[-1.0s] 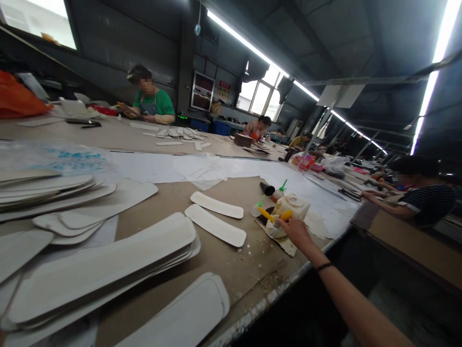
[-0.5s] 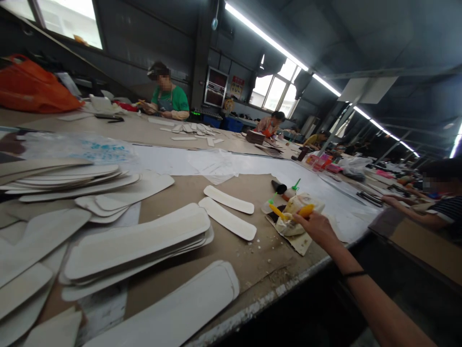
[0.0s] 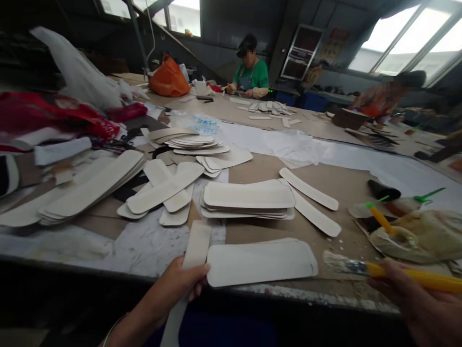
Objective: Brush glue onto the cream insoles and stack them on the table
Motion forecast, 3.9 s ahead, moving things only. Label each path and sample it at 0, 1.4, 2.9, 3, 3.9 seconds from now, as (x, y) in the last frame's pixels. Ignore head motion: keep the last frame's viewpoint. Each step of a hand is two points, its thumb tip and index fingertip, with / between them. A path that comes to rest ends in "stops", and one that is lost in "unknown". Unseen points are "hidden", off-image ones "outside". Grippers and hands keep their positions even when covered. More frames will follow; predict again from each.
yellow glue brush: (393, 274) (317, 263) (282, 266) (264, 265) (272, 254)
bundle of thin cream strips: (192, 262) (194, 257) (178, 264) (180, 271) (217, 333)
left hand: (213, 264)/(206, 278) (211, 269)/(204, 286) (195, 263)/(198, 275) (199, 267)/(202, 283) (204, 329)/(207, 334)
right hand: (361, 264)/(358, 264) (299, 255)/(303, 257) (271, 258)/(262, 264) (247, 256)/(246, 263) (256, 268)/(267, 279)

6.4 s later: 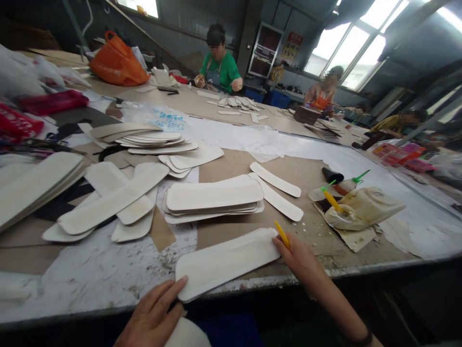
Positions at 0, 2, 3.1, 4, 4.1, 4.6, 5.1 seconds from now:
yellow glue brush: (284, 237) (341, 248) (254, 256) (257, 268) (245, 266) (220, 273) (253, 257)
bundle of thin cream strips: (184, 334) (147, 269) (173, 265) (155, 268) (156, 275) (171, 289) outside
cream insole: (228, 262) (298, 199) (277, 197) stops
thin cream strip: (228, 264) (298, 199) hidden hidden hidden hidden hidden
thin cream strip: hidden hidden hidden hidden hidden (194, 265) (243, 291)
left hand: (176, 323)/(186, 308) (191, 269)/(176, 268) (190, 275)/(185, 284) (179, 278)/(175, 272) (178, 283)/(176, 303) (196, 297)/(202, 306) outside
right hand: (277, 238)/(280, 246) (329, 222)/(333, 233) (234, 254)/(239, 257) (237, 266)/(232, 274) (227, 261)/(225, 277) (193, 278)/(202, 283) (236, 270)/(249, 278)

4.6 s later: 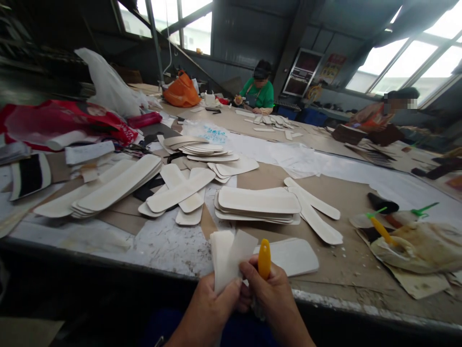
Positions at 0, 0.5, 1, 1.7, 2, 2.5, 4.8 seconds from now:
yellow glue brush: (264, 264) (291, 261) (246, 252) (304, 260) (293, 253) (291, 253) (335, 247)
bundle of thin cream strips: (225, 265) (207, 336) (227, 325) (231, 319) (237, 324) (240, 325) hidden
cream insole: (285, 257) (285, 257) (285, 257) (269, 254) (270, 257) (270, 257) (276, 261)
thin cream strip: (243, 253) (280, 288) (261, 275) (270, 272) (267, 268) (267, 267) (271, 264)
left hand: (247, 275)/(247, 287) (234, 331)/(233, 335) (227, 298)/(231, 302) (224, 294)/(230, 299) (224, 292)/(228, 300) (222, 290)/(227, 297) unknown
right hand: (244, 260)/(246, 270) (275, 268)/(286, 280) (247, 264)/(253, 269) (305, 263)/(308, 270) (303, 257)/(300, 257) (304, 254)/(298, 256) (323, 250)/(325, 255)

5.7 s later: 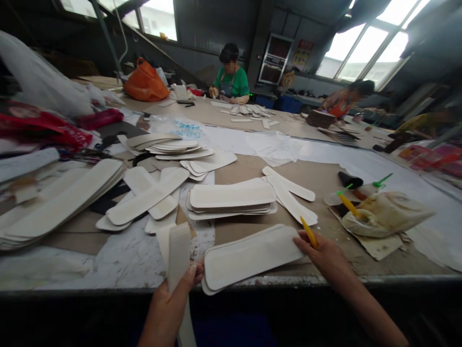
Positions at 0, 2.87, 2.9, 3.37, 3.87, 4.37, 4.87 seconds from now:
yellow glue brush: (309, 233) (353, 287) (356, 290) (347, 293) (342, 288) (338, 281) (325, 272)
bundle of thin cream strips: (179, 265) (178, 276) (181, 274) (184, 272) (186, 271) (189, 278) (188, 271)
cream insole: (253, 256) (269, 278) (269, 279) (242, 286) (247, 285) (260, 276) (257, 275)
thin cream strip: (253, 257) (270, 286) (271, 287) (248, 292) (256, 292) (263, 280) (259, 274)
left hand: (197, 265)/(201, 263) (208, 288)/(209, 276) (207, 289)/(208, 277) unknown
right hand: (297, 238)/(296, 238) (319, 281)/(323, 279) (318, 281)/(322, 280) (319, 282)/(325, 298) (323, 270)/(319, 292) (317, 267)/(319, 289) (300, 266)/(301, 276)

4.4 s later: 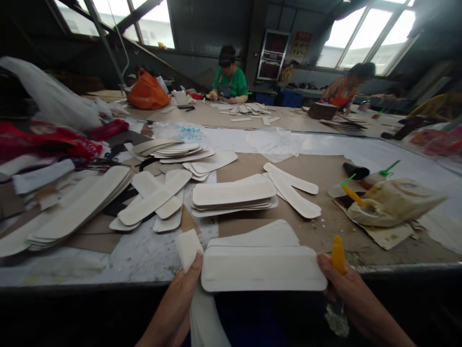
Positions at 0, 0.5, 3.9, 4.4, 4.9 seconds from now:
yellow glue brush: (338, 268) (326, 260) (373, 201) (395, 201) (421, 235)
bundle of thin cream strips: (193, 270) (192, 263) hidden hidden (195, 247)
cream insole: (263, 269) (260, 266) (293, 196) stops
right hand: (316, 255)/(320, 277) (300, 255)/(303, 265) (364, 205)/(369, 208) (380, 200)/(385, 212) (402, 221)/(403, 234)

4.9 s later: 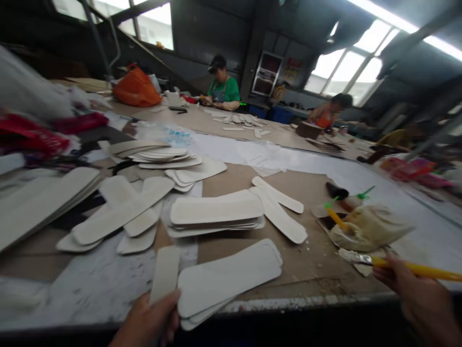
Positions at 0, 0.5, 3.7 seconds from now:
yellow glue brush: (397, 267) (232, 278) (300, 285)
bundle of thin cream strips: (165, 278) (158, 288) (137, 311)
left hand: (183, 288)/(175, 323) (179, 293)/(175, 317) (164, 326)/(165, 339)
right hand: (380, 251)/(381, 265) (218, 273)/(221, 273) (267, 280)/(268, 286)

